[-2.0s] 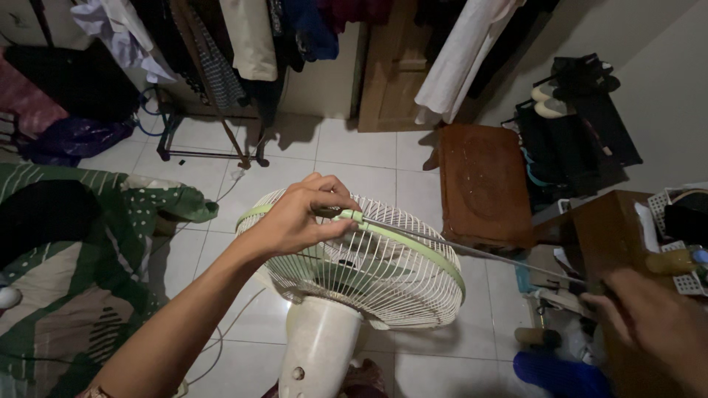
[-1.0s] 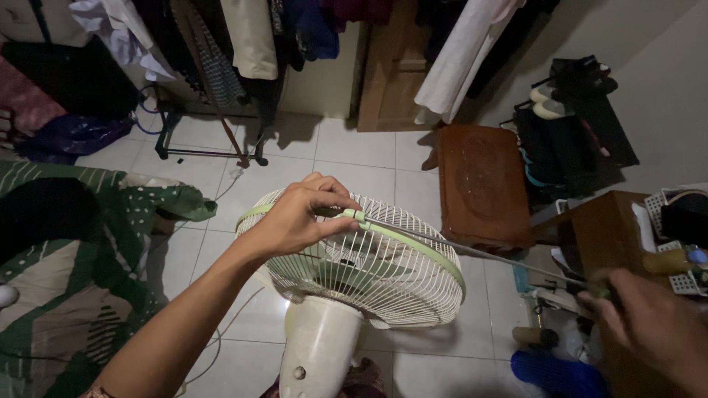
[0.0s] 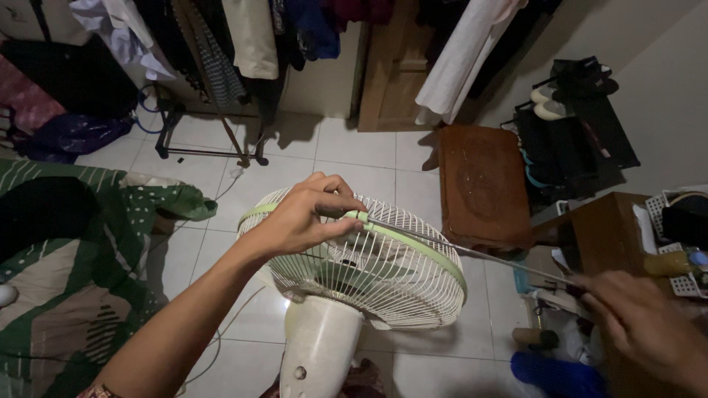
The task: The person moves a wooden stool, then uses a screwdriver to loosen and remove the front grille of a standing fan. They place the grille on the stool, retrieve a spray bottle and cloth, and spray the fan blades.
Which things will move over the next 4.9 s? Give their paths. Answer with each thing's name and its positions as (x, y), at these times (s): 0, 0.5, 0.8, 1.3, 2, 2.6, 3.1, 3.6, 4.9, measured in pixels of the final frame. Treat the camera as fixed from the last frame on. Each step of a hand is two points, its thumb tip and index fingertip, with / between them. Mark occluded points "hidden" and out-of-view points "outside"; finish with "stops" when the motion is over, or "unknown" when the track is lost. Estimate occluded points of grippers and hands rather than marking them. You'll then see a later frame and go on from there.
left hand: (355, 229)/(364, 213) (361, 237)/(371, 214) (361, 236)/(372, 215) (361, 236)/(372, 214) (360, 235)/(370, 213) (358, 233)/(364, 214) (358, 233)/(365, 214) (358, 232)/(366, 212) (351, 244)/(356, 225)
right hand: (596, 305)/(574, 276) (595, 310)/(579, 280) (598, 314)/(585, 279) (605, 312)/(584, 273) (611, 316)/(576, 276) (610, 321)/(576, 280) (600, 312)/(579, 273) (587, 319)/(586, 293) (608, 312)/(595, 295)

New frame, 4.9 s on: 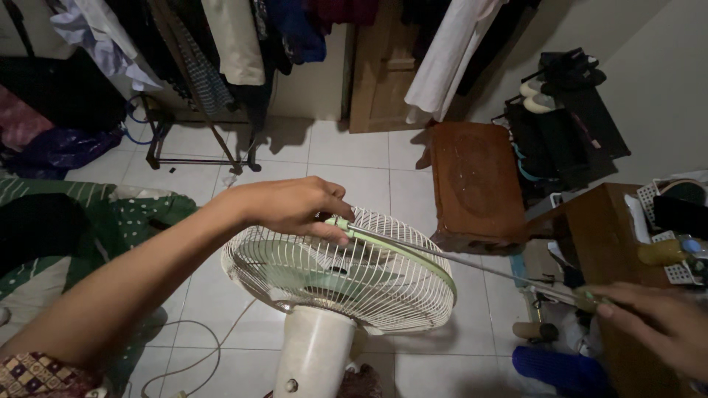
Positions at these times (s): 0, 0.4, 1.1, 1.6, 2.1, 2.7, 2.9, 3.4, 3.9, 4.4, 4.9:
long screwdriver with green handle: (492, 271) (496, 269) (494, 270) (476, 266) (475, 256) (475, 262) (480, 256) (480, 261) (483, 262) (486, 252) (488, 252)
right hand: (601, 312)/(588, 295) (604, 316)/(607, 294) (583, 312)/(596, 287) (573, 312)/(571, 298) (575, 299)/(584, 278) (571, 308)/(582, 299) (588, 296)/(592, 271) (584, 305)/(595, 290) (590, 299)/(585, 280) (600, 287)/(595, 265) (595, 290)/(601, 265)

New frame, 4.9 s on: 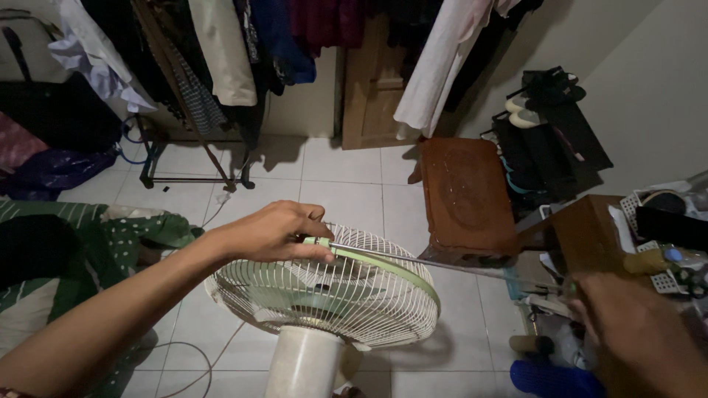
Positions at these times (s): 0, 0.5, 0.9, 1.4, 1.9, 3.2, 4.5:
long screwdriver with green handle: (469, 270) (468, 266) (467, 270) (467, 276) (467, 277) (471, 255) (474, 279)
right hand: (573, 305)/(577, 281) (584, 303)/(579, 275) (564, 306)/(564, 279) (567, 312)/(549, 282) (568, 317)/(547, 282) (572, 290)/(582, 261) (567, 316)/(565, 292)

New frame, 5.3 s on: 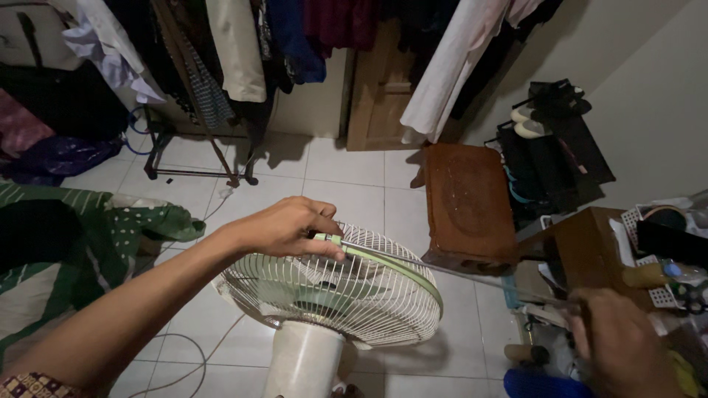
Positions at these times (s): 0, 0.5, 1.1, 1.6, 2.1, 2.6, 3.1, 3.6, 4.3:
long screwdriver with green handle: (481, 281) (478, 278) (439, 215) (301, 194) (275, 235) (265, 247) (260, 254) (294, 253) (532, 374)
white and green standing fan: (326, 290) (328, 288) (322, 288) (317, 290) (299, 293) (294, 301) (295, 304) (305, 307) (311, 310)
left hand: (338, 264)/(335, 246) (338, 263)/(339, 245) (339, 262)/(339, 243) (342, 262)/(341, 243) (316, 271)/(332, 252) (314, 255)/(336, 260) (319, 262)/(336, 264) (340, 262)/(346, 262) (348, 263)/(352, 266)
right hand: (570, 321)/(573, 294) (558, 329)/(555, 294) (466, 312)/(467, 300) (364, 262)/(369, 247) (364, 278)/(363, 259) (355, 288)/(357, 274) (360, 293)/(357, 271) (371, 299)/(372, 278) outside

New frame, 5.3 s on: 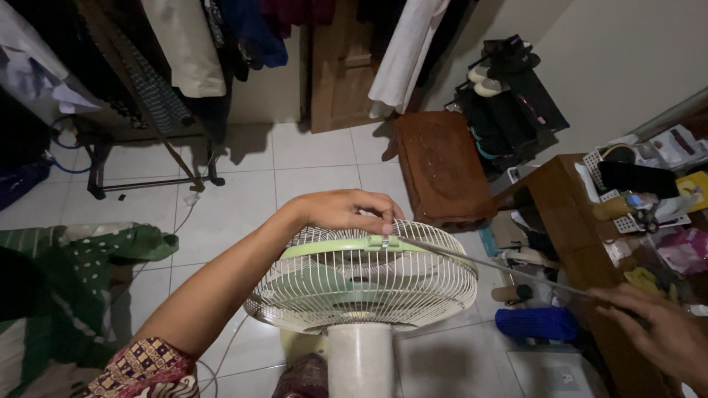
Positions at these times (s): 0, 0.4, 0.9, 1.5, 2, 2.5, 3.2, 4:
long screwdriver with green handle: (525, 275) (518, 266) (506, 257) (494, 267) (501, 261) (503, 266) (488, 272) (461, 283)
white and green standing fan: (360, 284) (358, 282) (348, 282) (358, 283) (368, 281) (372, 278) (378, 274) (374, 270)
left hand: (386, 232)/(385, 235) (383, 234)/(378, 233) (363, 234)/(356, 232) (364, 241)/(358, 240) (369, 241)/(363, 240) (370, 242)/(365, 237) (370, 240)/(365, 236) (348, 236)/(348, 233)
right hand: (606, 318)/(589, 291) (604, 302)/(584, 270) (590, 274)/(591, 261) (591, 278)/(581, 278) (603, 272)/(592, 258) (601, 277)/(580, 263) (584, 276)/(567, 269) (569, 271)/(561, 263)

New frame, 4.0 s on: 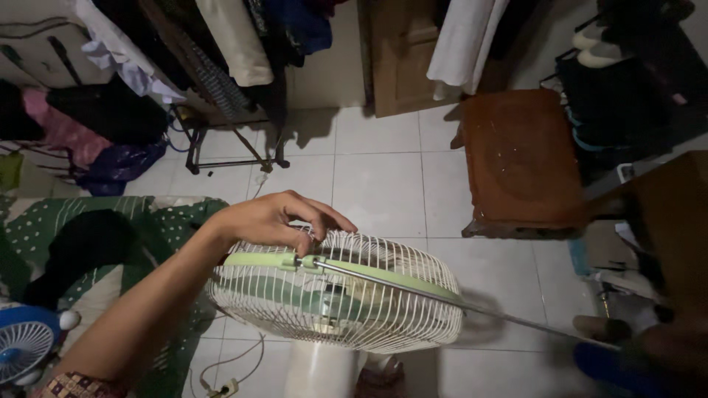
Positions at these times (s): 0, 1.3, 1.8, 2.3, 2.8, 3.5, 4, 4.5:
long screwdriver with green handle: (487, 313) (485, 275) (486, 281) (477, 275) (475, 272) (483, 259) (484, 276) (488, 270)
white and green standing fan: (333, 294) (322, 293) (322, 295) (320, 296) (320, 292) stops
right hand: (633, 331)/(626, 318) (615, 299)/(611, 284) (599, 312)/(590, 286) (576, 301)/(579, 273) (584, 302)/(588, 272) (578, 281)/(589, 257) (604, 312)/(594, 290) (608, 300)/(606, 271)

